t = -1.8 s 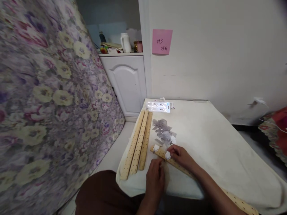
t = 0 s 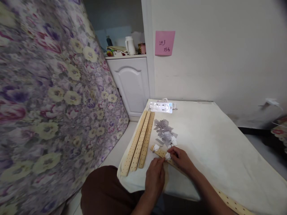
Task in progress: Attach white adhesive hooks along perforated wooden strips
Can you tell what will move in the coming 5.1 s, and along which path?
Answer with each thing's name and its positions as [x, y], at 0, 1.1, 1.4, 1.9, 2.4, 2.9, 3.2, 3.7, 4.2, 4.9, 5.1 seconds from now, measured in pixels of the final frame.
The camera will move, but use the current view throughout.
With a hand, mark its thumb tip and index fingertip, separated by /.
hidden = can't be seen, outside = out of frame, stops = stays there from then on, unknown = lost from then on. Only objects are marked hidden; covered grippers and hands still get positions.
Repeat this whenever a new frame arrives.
perforated wooden strip: [192, 176] [192, 176] [192, 176] [192, 176] [192, 176] [193, 176] [191, 173] [188, 171] stops
white adhesive hook: [168, 156] [168, 155] [168, 155] [168, 156] [166, 155] [166, 155] [166, 155] [166, 155] [163, 152] stops
left hand: [161, 167]/[167, 158] [162, 167]/[167, 157] [161, 167]/[167, 158] [161, 167]/[166, 157] [161, 166]/[164, 157] [161, 164]/[163, 156] [161, 165]/[163, 156] [160, 164]/[162, 155] [163, 158]/[162, 151] [161, 157]/[164, 154] [161, 157]/[163, 155]
right hand: [172, 155]/[168, 153] [169, 157]/[169, 153] [169, 157]/[169, 154] [169, 157]/[168, 154] [175, 156]/[173, 152] [183, 172]/[183, 168] [181, 169]/[182, 166] [178, 168]/[179, 165] [171, 154]/[167, 148] [167, 154]/[163, 150] [167, 154]/[163, 150]

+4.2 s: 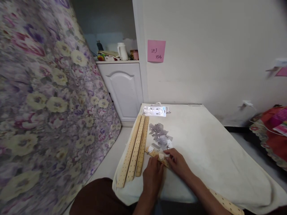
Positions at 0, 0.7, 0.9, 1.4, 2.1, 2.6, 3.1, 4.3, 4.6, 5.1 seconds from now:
white adhesive hook: hidden hidden hidden hidden [172, 151] [178, 152] [178, 159] [175, 165] stops
left hand: [161, 164]/[160, 156] [159, 163]/[161, 159] [159, 162]/[161, 160] [159, 165]/[158, 157] [160, 162]/[157, 157] [161, 162]/[157, 157] [164, 175]/[164, 170] [167, 181]/[172, 166] [168, 180]/[173, 167] [168, 179]/[173, 167]
right hand: [169, 158]/[165, 153] [165, 159]/[161, 155] [165, 159]/[161, 155] [169, 158]/[166, 154] [175, 154]/[176, 152] [179, 151]/[180, 152] [179, 158]/[179, 158] [177, 163]/[174, 162] stops

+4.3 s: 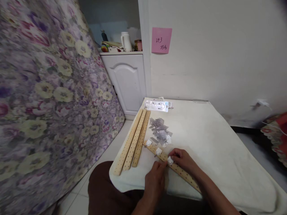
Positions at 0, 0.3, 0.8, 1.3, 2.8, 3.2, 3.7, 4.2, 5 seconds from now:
white adhesive hook: [168, 139] [168, 139] [168, 139] [168, 139] [168, 139] [168, 139] [182, 147] [193, 148] [199, 153]
white adhesive hook: hidden hidden hidden hidden [164, 143] [164, 143] [172, 146] [185, 151] [192, 155]
left hand: [161, 174]/[168, 161] [162, 174]/[169, 162] [162, 172]/[168, 162] [162, 172]/[168, 162] [162, 170]/[166, 164] [161, 171]/[167, 165] [162, 171]/[167, 165] [163, 170]/[167, 166] [187, 163]/[191, 153]
right hand: [172, 158]/[170, 157] [173, 158]/[170, 158] [172, 158]/[170, 158] [170, 160]/[170, 158] [174, 145]/[173, 143] [171, 143]/[172, 142] [182, 146]/[184, 147] [197, 149]/[196, 151] [201, 151]/[202, 152]

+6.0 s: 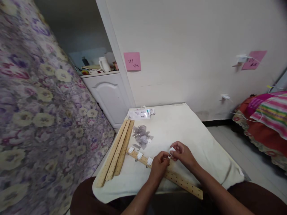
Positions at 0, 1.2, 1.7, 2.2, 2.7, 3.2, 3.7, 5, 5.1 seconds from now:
white adhesive hook: [172, 150] [173, 152] [173, 150] [163, 166] [161, 168] stops
white adhesive hook: [169, 157] [169, 160] [162, 149] [163, 152] stops
left hand: [168, 160]/[171, 158] [168, 157]/[170, 161] [158, 149]/[161, 147] [158, 184]/[163, 183] [154, 183]/[159, 176] [153, 184]/[159, 174] [153, 183]/[159, 172] stops
right hand: [170, 151]/[172, 148] [174, 153]/[171, 153] [172, 150]/[171, 148] [164, 165]/[163, 164] [162, 166]/[160, 166] stops

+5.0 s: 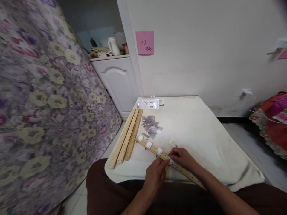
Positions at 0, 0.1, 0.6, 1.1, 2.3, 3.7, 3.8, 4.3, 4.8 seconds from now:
white adhesive hook: [173, 143] [173, 143] [173, 143] [173, 143] [172, 155] [181, 164] [180, 164] [178, 162] [179, 162]
left hand: [162, 170]/[170, 161] [162, 169]/[170, 161] [161, 169]/[169, 160] [162, 167]/[167, 162] [171, 154]/[172, 163] [178, 166]/[177, 169] [178, 166]/[178, 170] [175, 159]/[175, 163] [177, 163]/[176, 162]
right hand: [172, 157]/[170, 158] [172, 157]/[170, 158] [172, 157]/[170, 156] [179, 147]/[177, 145] [177, 161]/[180, 161] [185, 169]/[181, 161] [184, 167]/[180, 162] [182, 166]/[175, 159] [182, 165]/[180, 158]

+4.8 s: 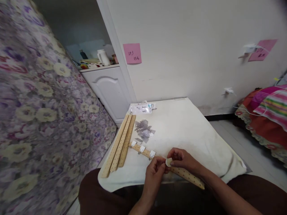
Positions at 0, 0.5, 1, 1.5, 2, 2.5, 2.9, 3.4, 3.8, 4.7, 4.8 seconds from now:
white adhesive hook: [169, 162] [170, 164] [179, 164] [177, 167] stops
left hand: [166, 163]/[166, 162] [167, 170]/[171, 172] [167, 179]/[172, 177] [168, 181]/[175, 172] [168, 182]/[177, 170] [167, 182]/[176, 170] [169, 181]/[177, 169] [171, 180]/[179, 173] [170, 181]/[178, 172] [176, 173]/[178, 173] [176, 174]/[178, 173]
right hand: [171, 165]/[169, 159] [171, 159]/[170, 162] [179, 164]/[177, 161] [178, 166]/[176, 163] [178, 165]/[176, 164] stops

